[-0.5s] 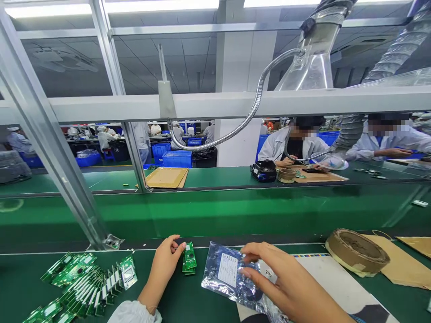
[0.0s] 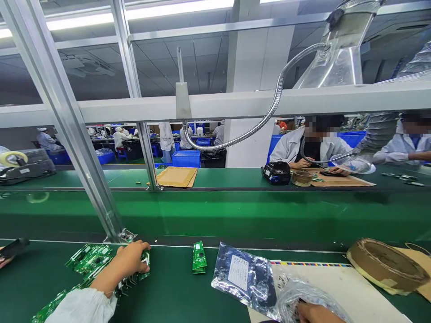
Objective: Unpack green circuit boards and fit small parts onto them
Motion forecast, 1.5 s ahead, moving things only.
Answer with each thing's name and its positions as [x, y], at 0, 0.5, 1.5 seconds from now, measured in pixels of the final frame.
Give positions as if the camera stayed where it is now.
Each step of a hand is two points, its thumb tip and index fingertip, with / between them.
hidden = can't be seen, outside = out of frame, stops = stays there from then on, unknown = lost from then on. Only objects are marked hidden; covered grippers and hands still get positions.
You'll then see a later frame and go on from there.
green circuit board: [144, 263] [155, 244] [205, 234]
left hand: [149, 253]/[149, 247] [152, 236]/[153, 232] [203, 238]/[205, 226]

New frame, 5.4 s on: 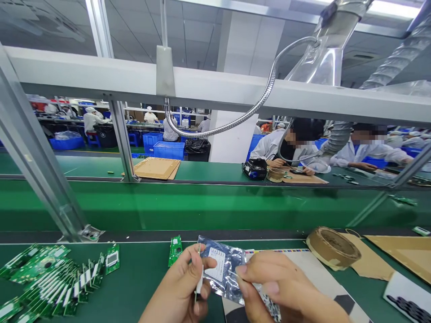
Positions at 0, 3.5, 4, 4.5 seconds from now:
green circuit board: [200, 278] [174, 247] hidden hidden
stack of green circuit boards: [175, 256] [175, 256] [174, 252] [163, 244]
left hand: [207, 248]/[206, 244] [176, 233]/[174, 232] [166, 233]/[166, 229] [156, 239]/[164, 234]

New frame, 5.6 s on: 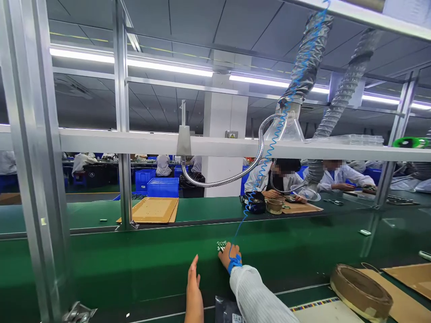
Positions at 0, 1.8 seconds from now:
stack of green circuit boards: [223, 247] [264, 253]
left hand: [194, 261]/[196, 256] outside
right hand: [220, 248]/[223, 244] outside

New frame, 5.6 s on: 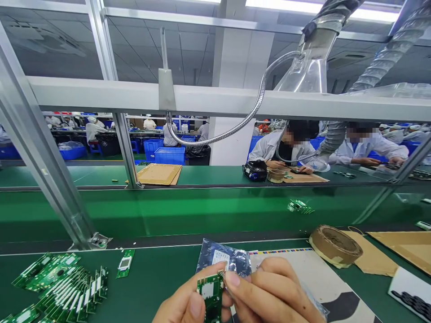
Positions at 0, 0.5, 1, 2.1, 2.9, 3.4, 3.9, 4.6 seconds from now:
green circuit board: hidden hidden [199, 283] [193, 285] [180, 265] [167, 262] stops
green circuit board: [125, 264] [125, 264] [125, 264] [125, 264] [125, 264] [126, 258] [154, 245] [198, 258]

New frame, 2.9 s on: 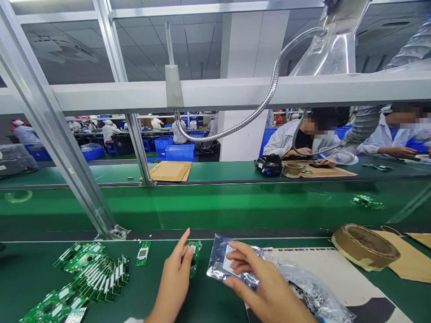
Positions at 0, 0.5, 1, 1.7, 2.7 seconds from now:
green circuit board: [193, 257] [180, 254] stops
green circuit board: [143, 253] [143, 249] [168, 238] [210, 251] [220, 264]
left hand: [192, 241]/[188, 231] [155, 244]/[152, 238] [168, 228]/[173, 227] [216, 233]/[223, 230] [227, 242]/[230, 243]

